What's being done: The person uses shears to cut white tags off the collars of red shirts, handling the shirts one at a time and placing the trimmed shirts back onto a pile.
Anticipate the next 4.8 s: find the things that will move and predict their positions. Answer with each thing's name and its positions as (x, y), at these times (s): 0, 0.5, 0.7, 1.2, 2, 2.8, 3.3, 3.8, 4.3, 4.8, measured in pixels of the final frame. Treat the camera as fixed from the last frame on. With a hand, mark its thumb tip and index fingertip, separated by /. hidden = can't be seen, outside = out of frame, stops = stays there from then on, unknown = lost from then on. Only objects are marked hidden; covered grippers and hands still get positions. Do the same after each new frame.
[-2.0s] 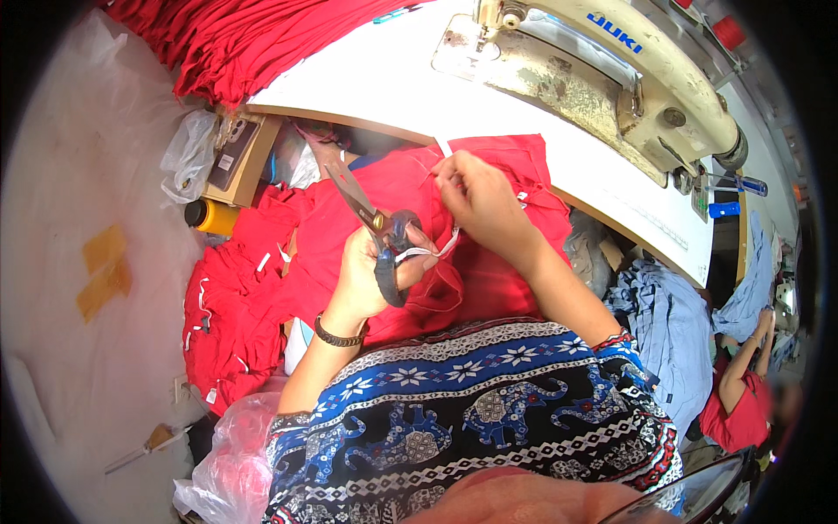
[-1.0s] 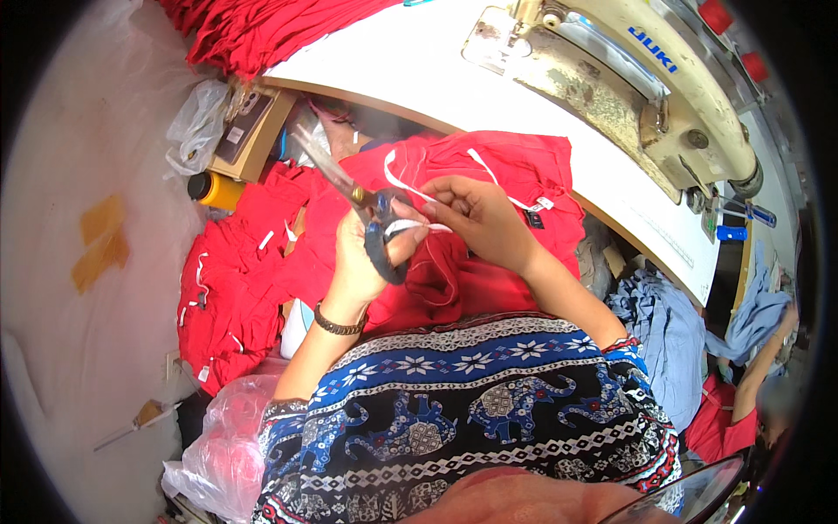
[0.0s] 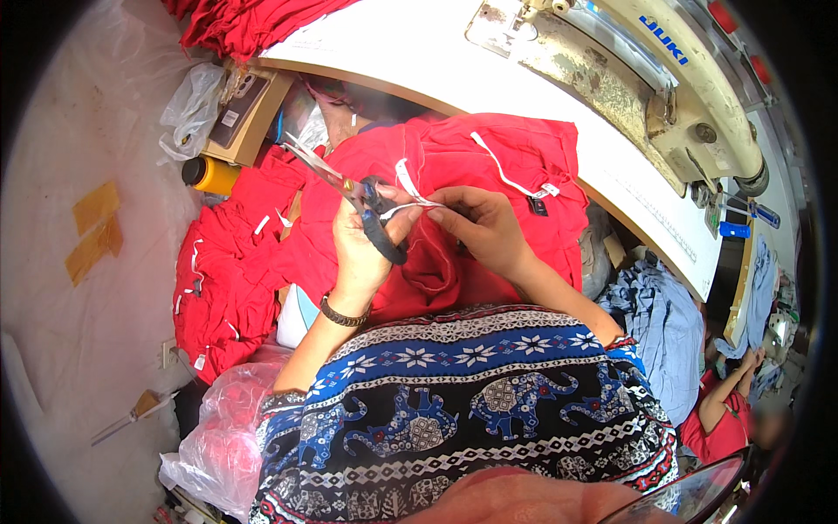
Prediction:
large shears with dark wrapped handles: (354, 191) (354, 228) (361, 235) (377, 249) (286, 215) (342, 188) (355, 191) (357, 193) (362, 193) (342, 180)
left hand: (415, 212)/(393, 196) (415, 224)/(384, 207) (419, 226)/(390, 209) (413, 224)/(388, 217) (376, 215)/(345, 203) (408, 215)/(384, 199) (411, 207)/(383, 193) (415, 209)/(386, 192) (419, 208)/(389, 191) (394, 199)/(368, 187)
right hand: (435, 216)/(426, 205) (436, 216)/(430, 204) (436, 215)/(430, 203) (436, 211)/(429, 202) (441, 217)/(443, 197) (403, 238)/(402, 202) (425, 219)/(417, 195) (426, 210)/(419, 197) (428, 212)/(420, 200) (428, 201)/(421, 194)

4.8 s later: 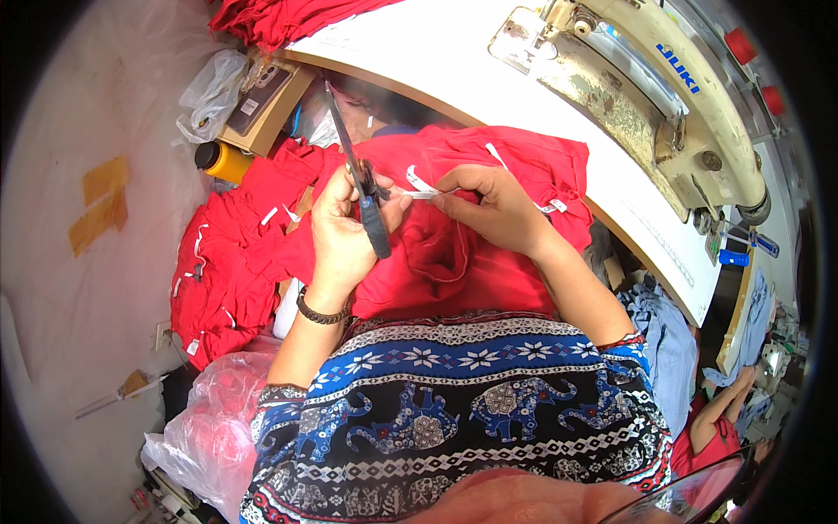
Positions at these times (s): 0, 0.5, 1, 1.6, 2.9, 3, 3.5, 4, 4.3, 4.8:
large shears with dark wrapped handles: (359, 177) (367, 170) (382, 244) (396, 243) (295, 254) (135, 246) hidden (45, 244) (228, 135) (192, 230)
red shirt with white tag: (422, 238) (426, 234) (419, 220) (416, 226) (391, 229) (339, 217) (188, 139) (382, 115) (462, 189) (565, 180)
left hand: (408, 200)/(384, 185) (408, 201)/(387, 182) (366, 299)/(354, 273) (380, 279)/(373, 261) (327, 257)/(306, 240) (225, 259)/(195, 232) unknown
right hand: (440, 205)/(433, 198) (444, 193)/(435, 192) (457, 179)/(444, 183) (447, 196)/(439, 201) (434, 170)/(394, 159) (426, 191)/(382, 176) outside unknown

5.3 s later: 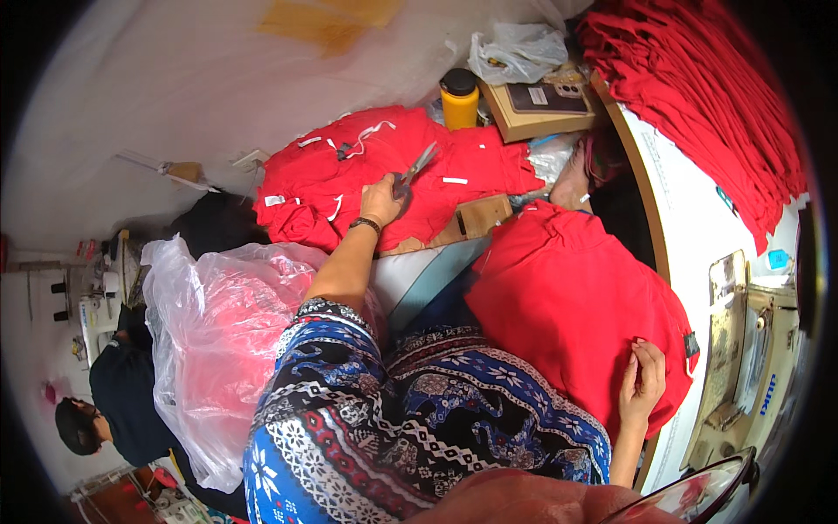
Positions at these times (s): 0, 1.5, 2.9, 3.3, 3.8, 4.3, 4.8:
large shears with dark wrapped handles: (407, 179) (562, 181) (571, 288) (607, 248) (601, 272) (597, 268) (593, 277)
red shirt with white tag: (367, 170) (559, 287) (595, 300) (628, 305) (605, 288) (604, 285) (608, 281)
left hand: (399, 192)/(391, 180) (550, 216)/(554, 193) (551, 308)/(558, 294) (595, 308)/(607, 289) (601, 318)/(606, 301) (601, 315)/(601, 301) (589, 324)/(590, 306)
right hand: (636, 357)/(637, 348) (612, 280)/(620, 270) (603, 357)/(610, 347) (634, 347)/(639, 346) (609, 326)/(614, 320) (596, 329)/(599, 322) (623, 330)/(627, 316)

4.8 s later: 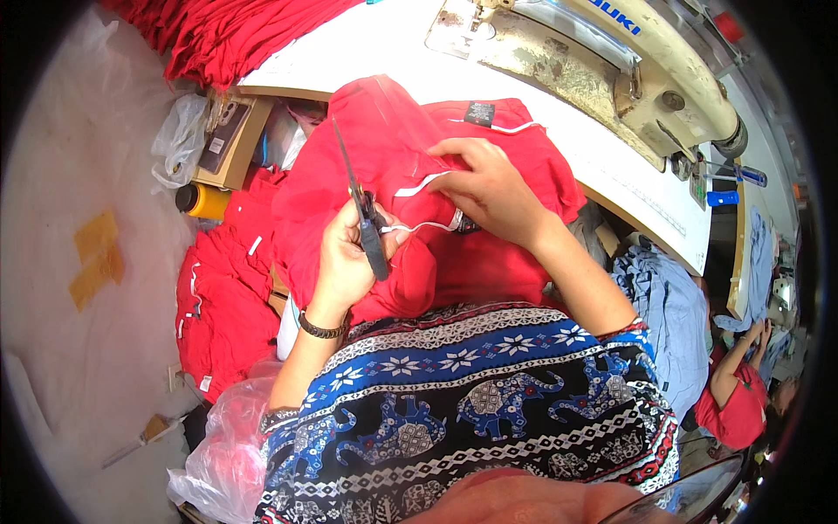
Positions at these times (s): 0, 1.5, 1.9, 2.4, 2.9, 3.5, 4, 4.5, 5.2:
large shears with dark wrapped handles: (360, 203) (345, 189) (327, 193) (320, 211) (336, 227) (245, 197) (330, 174) (340, 183) (339, 167)
red shirt with white tag: (373, 190) (357, 208) (356, 207) (353, 206) (357, 203) (353, 205) (355, 213) stops
left hand: (409, 234)/(390, 222) (394, 211)/(375, 199) (389, 211)/(364, 197) (385, 221)/(362, 205) (388, 220)/(368, 209) (331, 206)/(302, 199) (393, 196)/(367, 187) (389, 213)/(364, 192) (391, 195)/(366, 184)
right hand: (453, 193)/(438, 181) (408, 204)/(400, 193) (409, 212)/(397, 183) (405, 209)/(394, 177) (407, 207)/(392, 182) (406, 229)/(404, 204) (434, 208)/(436, 155) (381, 238)/(358, 177) (394, 203)/(386, 193)

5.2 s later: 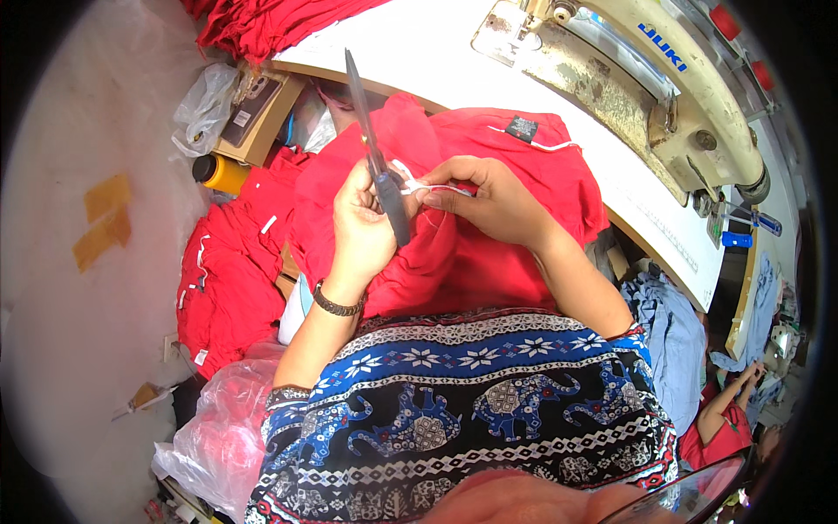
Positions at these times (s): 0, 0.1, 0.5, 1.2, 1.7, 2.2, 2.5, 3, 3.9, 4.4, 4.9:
large shears with dark wrapped handles: (376, 157) (375, 159) (359, 158) (380, 217) (389, 220) (366, 244) (326, 249) hidden (236, 173) (265, 271) (213, 267)
red shirt with white tag: (386, 210) (386, 211) (378, 207) (382, 204) (381, 210) (366, 214) (366, 224) (251, 105) (375, 237) (313, 250) (313, 250)
red shirt with white tag: (233, 269) (233, 269) (233, 269) (233, 269) (233, 269) (233, 269) (233, 269) (233, 269) (233, 269) (233, 269) (219, 285)
left hand: (425, 192)/(401, 178) (424, 192)/(402, 178) (415, 184)/(392, 172) (363, 260)/(351, 237) (367, 257)/(360, 236) (368, 272)/(357, 245) (321, 261)/(313, 255) unknown
right hand: (428, 201)/(419, 189) (428, 199)/(420, 191) (429, 193)/(427, 190) (458, 165)/(446, 160) (446, 186)/(433, 184) (442, 158)/(435, 158) (454, 188)/(421, 175) unknown

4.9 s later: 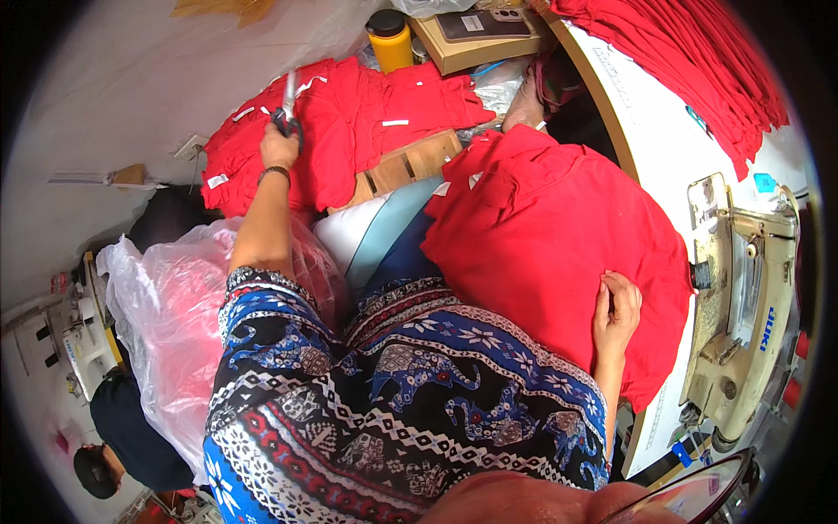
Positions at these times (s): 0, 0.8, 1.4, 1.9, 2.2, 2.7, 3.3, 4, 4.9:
large shears with dark wrapped handles: (287, 114) (164, 31) (633, 170) (555, 207) (529, 130) (612, 171) (596, 229) (596, 217) (585, 227)
red shirt with white tag: (308, 138) (257, 116) (574, 253) (581, 275) (580, 261) (588, 273) (605, 299) (598, 282) (621, 305)
left hand: (294, 137)/(279, 130) (182, 33)/(191, 29) (626, 218)/(624, 207) (524, 212)/(522, 187) (541, 173)/(532, 154) (586, 188)/(600, 179) (576, 260)/(581, 241) (591, 278)/(595, 256) (573, 293)/(576, 270)
right hand: (607, 286)/(607, 279) (633, 256)/(632, 247) (640, 317)/(644, 306) (568, 287)/(577, 287) (586, 299)/(590, 292) (674, 330)/(683, 321) (596, 321)/(604, 313) (604, 282)/(606, 275) (634, 319)/(639, 316)

